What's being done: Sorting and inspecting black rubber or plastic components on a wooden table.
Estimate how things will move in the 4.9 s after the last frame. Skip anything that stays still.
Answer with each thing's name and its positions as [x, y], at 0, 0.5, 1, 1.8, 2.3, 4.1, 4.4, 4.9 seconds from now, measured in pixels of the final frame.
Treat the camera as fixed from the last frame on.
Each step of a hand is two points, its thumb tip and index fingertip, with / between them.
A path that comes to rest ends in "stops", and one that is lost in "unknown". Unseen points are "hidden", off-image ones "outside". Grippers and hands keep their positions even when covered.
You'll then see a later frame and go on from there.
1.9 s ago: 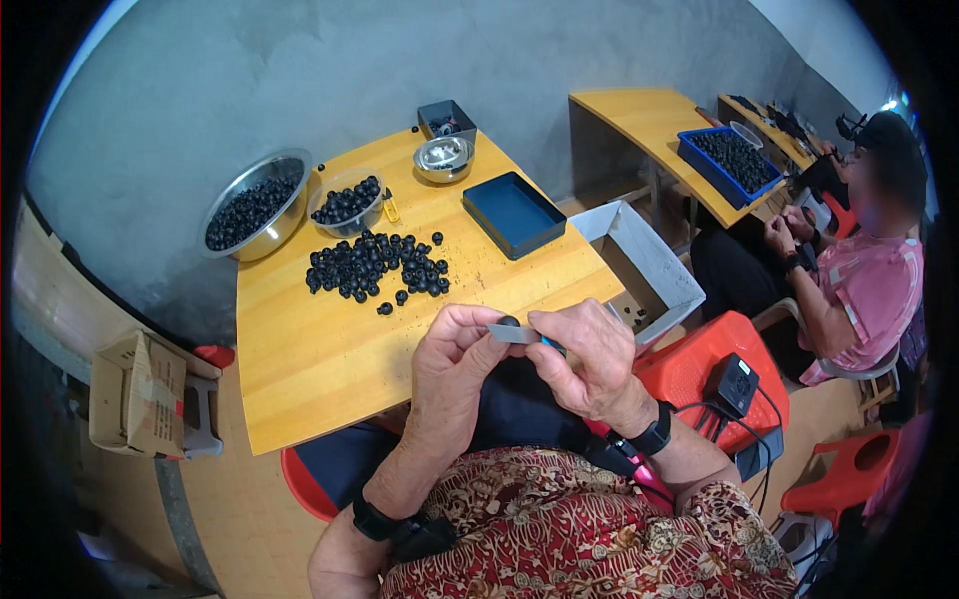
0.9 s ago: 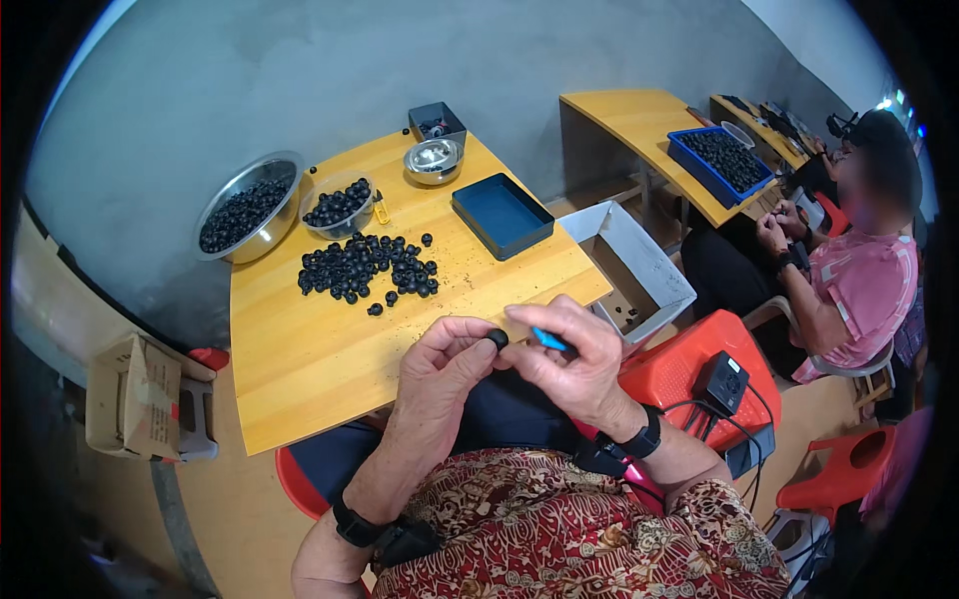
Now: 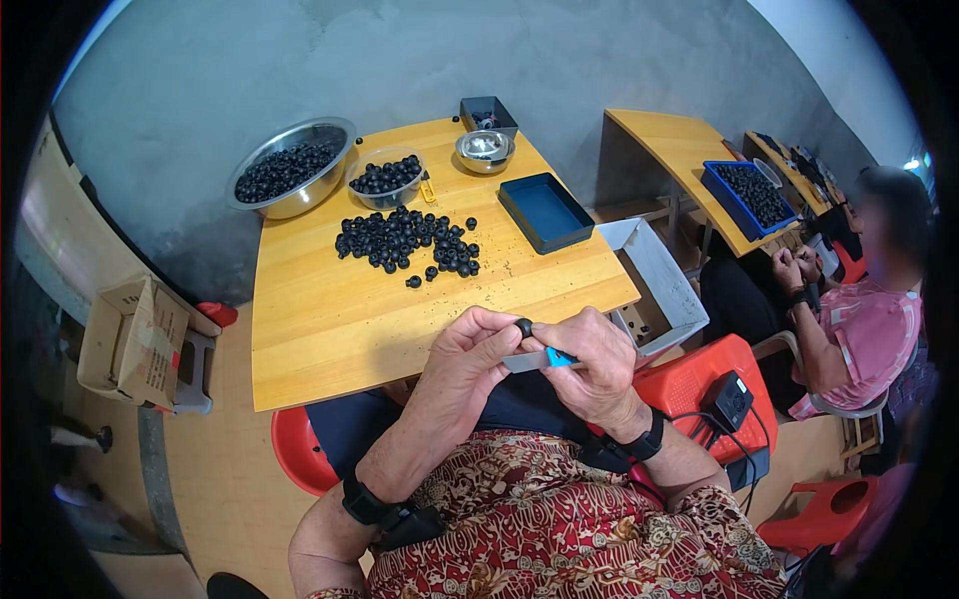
small knife with blue handle: [544, 358] [532, 351] [543, 322] [564, 289] [570, 288] [533, 334] [523, 328] [537, 289]
round black rubber component: [523, 326] [518, 325] [525, 316] [541, 299] [545, 301] [232, 384] [252, 423] hidden
left hand: [510, 330]/[515, 322] [511, 334]/[515, 319] [479, 317]/[483, 312] [220, 464]/[248, 450] [464, 377]/[463, 344] [224, 382]/[227, 374] [247, 417]/[250, 413] [278, 429]/[280, 428]
right hand: [540, 349]/[542, 331] [537, 353]/[535, 321] [526, 326]/[533, 302] [550, 302]/[546, 292] [550, 304]/[540, 296] [513, 341]/[522, 341] [507, 328]/[516, 328] [521, 293]/[530, 295]

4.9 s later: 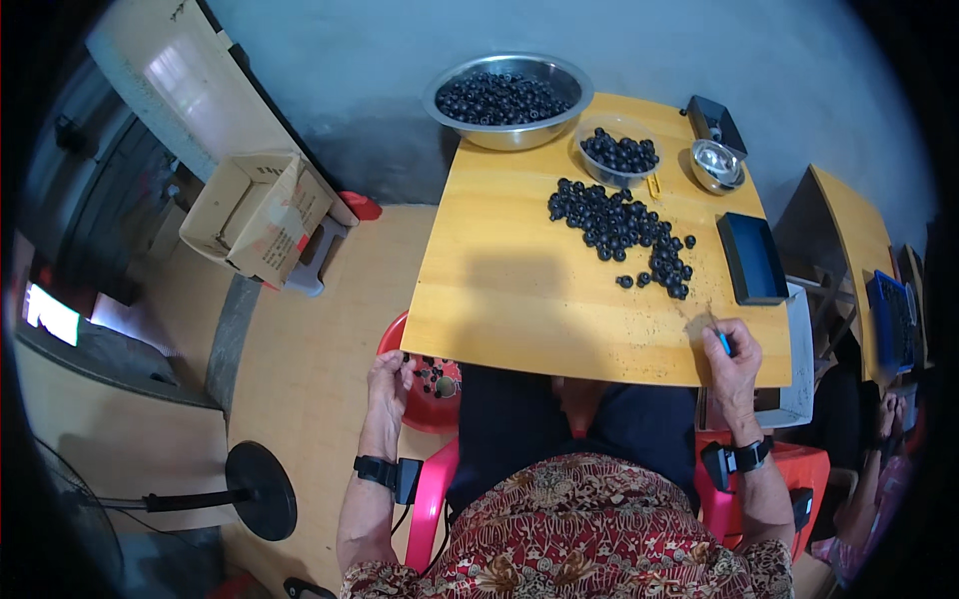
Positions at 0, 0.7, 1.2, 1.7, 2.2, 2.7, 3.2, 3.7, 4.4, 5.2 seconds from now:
small knife with blue handle: [721, 338] [693, 353] [696, 363] [698, 357] [695, 353] [691, 351] [687, 349] [685, 349] [724, 328] [743, 396]
round black rubber component: hidden hidden hidden hidden hidden hidden hidden [566, 230] [672, 327] [723, 390]
left hand: [396, 352]/[399, 351] [413, 391]/[414, 389] [392, 378]/[392, 380] [403, 365]/[399, 364] [413, 367]/[410, 365] [356, 347]/[351, 343] [536, 226]/[535, 216] [554, 236]/[554, 224] [669, 331]/[666, 314] [714, 391]/[715, 376]
right hand: [706, 335]/[712, 340] [693, 351]/[699, 348] [687, 364]/[691, 355] [688, 357]/[691, 351] [691, 352]/[696, 346] [687, 351]/[692, 346] [685, 349]/[690, 346] [685, 352]/[689, 344] [720, 345]/[717, 329] [714, 408]/[733, 373]

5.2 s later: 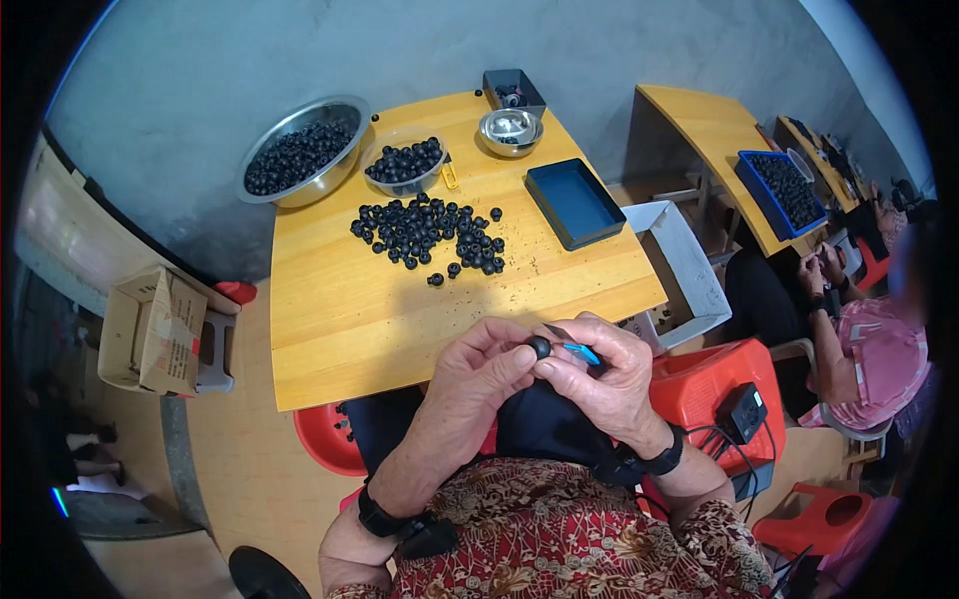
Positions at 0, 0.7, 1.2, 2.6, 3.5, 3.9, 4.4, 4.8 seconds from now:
small knife with blue handle: [569, 344] [590, 345] [556, 353] [588, 332] [568, 344] [568, 324] [568, 351] [576, 336]
right hand: [541, 367]/[544, 328] [563, 357]/[574, 330] [560, 360]/[566, 330] [565, 341]/[576, 305] [545, 355]/[551, 326] [561, 339]/[564, 313] [555, 355]/[554, 330] [560, 343]/[564, 322]

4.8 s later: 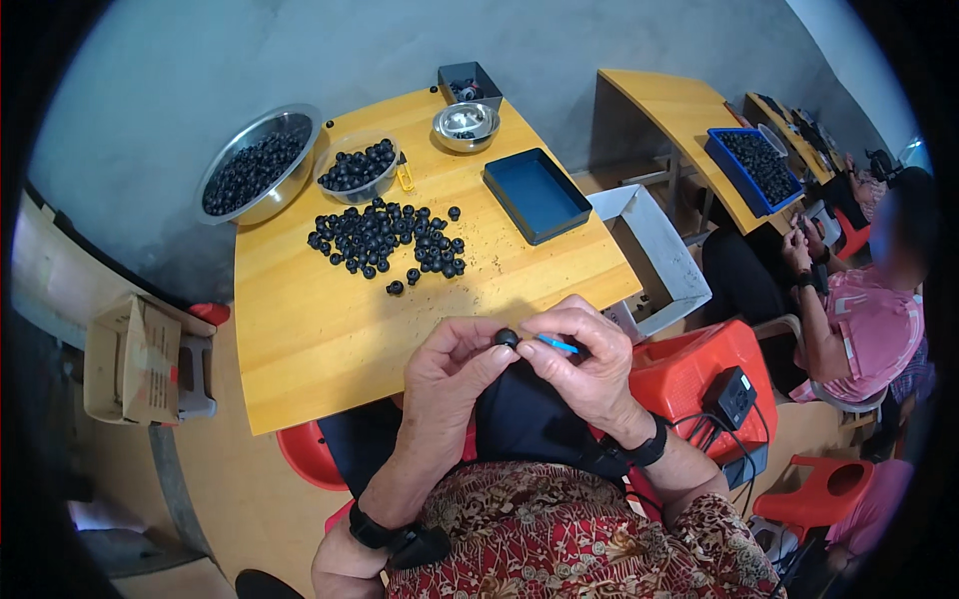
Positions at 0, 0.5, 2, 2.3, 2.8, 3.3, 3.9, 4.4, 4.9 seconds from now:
small knife with blue handle: [542, 338] [538, 361] [533, 368] [538, 345] [541, 340] [540, 339] [544, 323] [522, 347] [524, 338]
left hand: [506, 354]/[501, 328] [501, 357]/[496, 332] [504, 357]/[504, 334] [502, 355]/[501, 333] [508, 351]/[503, 338] [504, 351]/[500, 335] [499, 346]/[500, 327] [485, 339]/[490, 325] [490, 349]/[498, 340]
right hand: [526, 347]/[529, 324] [525, 363]/[516, 342] [530, 366]/[522, 342] [521, 356]/[527, 333] [523, 356]/[526, 329] [521, 354]/[522, 332] [539, 340]/[544, 317] [530, 357]/[533, 337] [533, 350]/[529, 325]

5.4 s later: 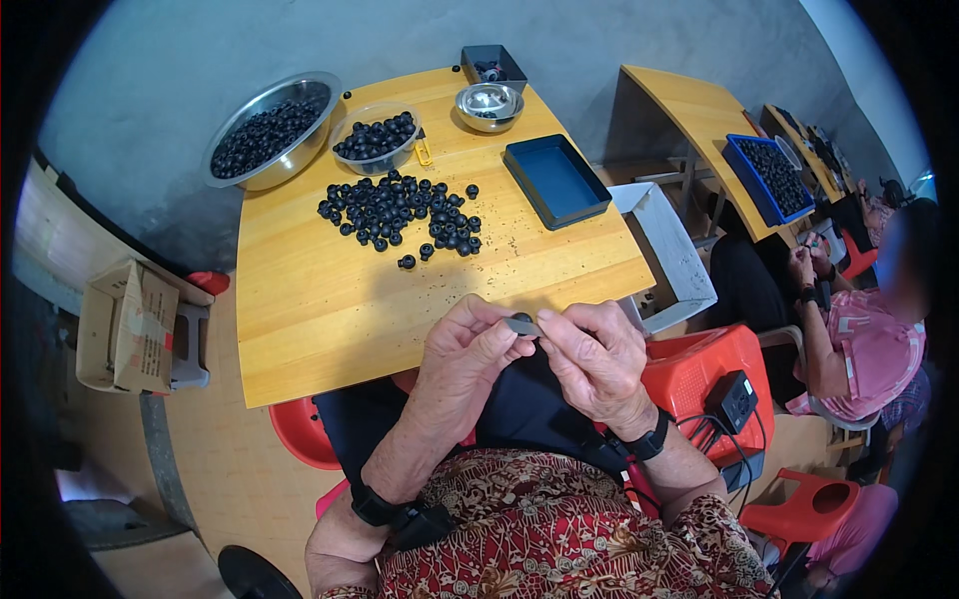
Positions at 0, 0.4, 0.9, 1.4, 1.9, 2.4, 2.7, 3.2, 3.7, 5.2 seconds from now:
small knife with blue handle: [536, 331] [536, 329] [537, 314] [547, 316] [554, 318] [572, 315] [545, 336] [545, 330] [565, 334] [547, 330]
right hand: [548, 342]/[545, 315] [550, 342]/[547, 313] [540, 330]/[538, 306] [534, 330]/[536, 315] [533, 337]/[540, 310] [562, 327]/[564, 298] [554, 346]/[556, 310] [554, 340]/[556, 306] [546, 340]/[555, 303] [529, 345]/[536, 314]

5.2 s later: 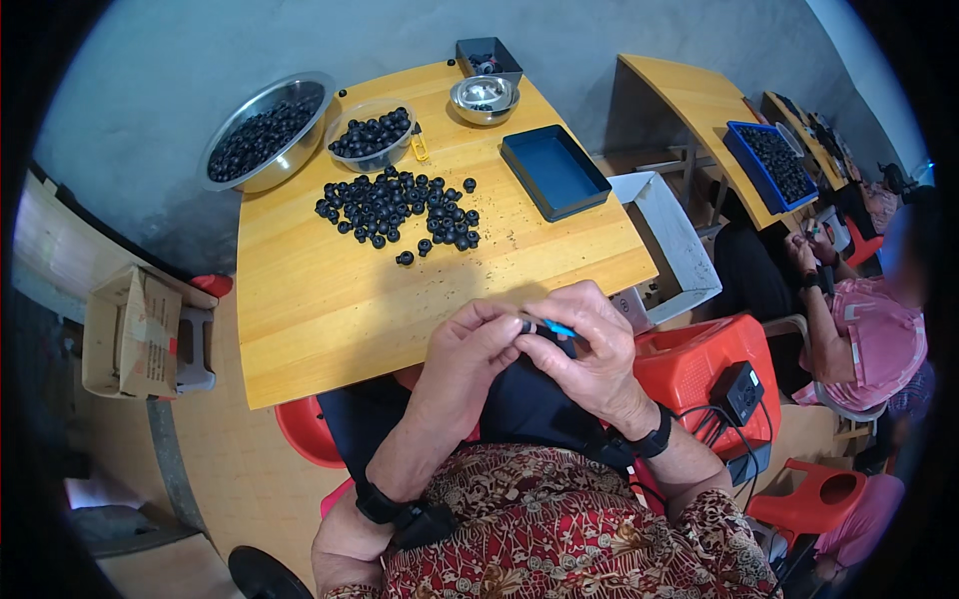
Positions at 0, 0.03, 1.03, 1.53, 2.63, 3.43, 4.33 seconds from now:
small knife with blue handle: [547, 323] [547, 321] [548, 323] [544, 325] [567, 281] [548, 308] [550, 306]
round black rubber component: [405, 258] [405, 258] [405, 258] [405, 258] [405, 258] [405, 257] [496, 319]
left hand: [505, 323]/[514, 313] [502, 320]/[513, 310] [509, 324]/[516, 309] [511, 328]/[520, 315] [251, 417]/[251, 415] [411, 265]/[406, 250] [490, 323]/[495, 304]
right hand: [529, 339]/[535, 308] [529, 338]/[536, 307] [536, 329]/[543, 309] [531, 333]/[539, 312] [560, 295]/[558, 285] [537, 313]/[539, 305] [546, 314]/[543, 300]

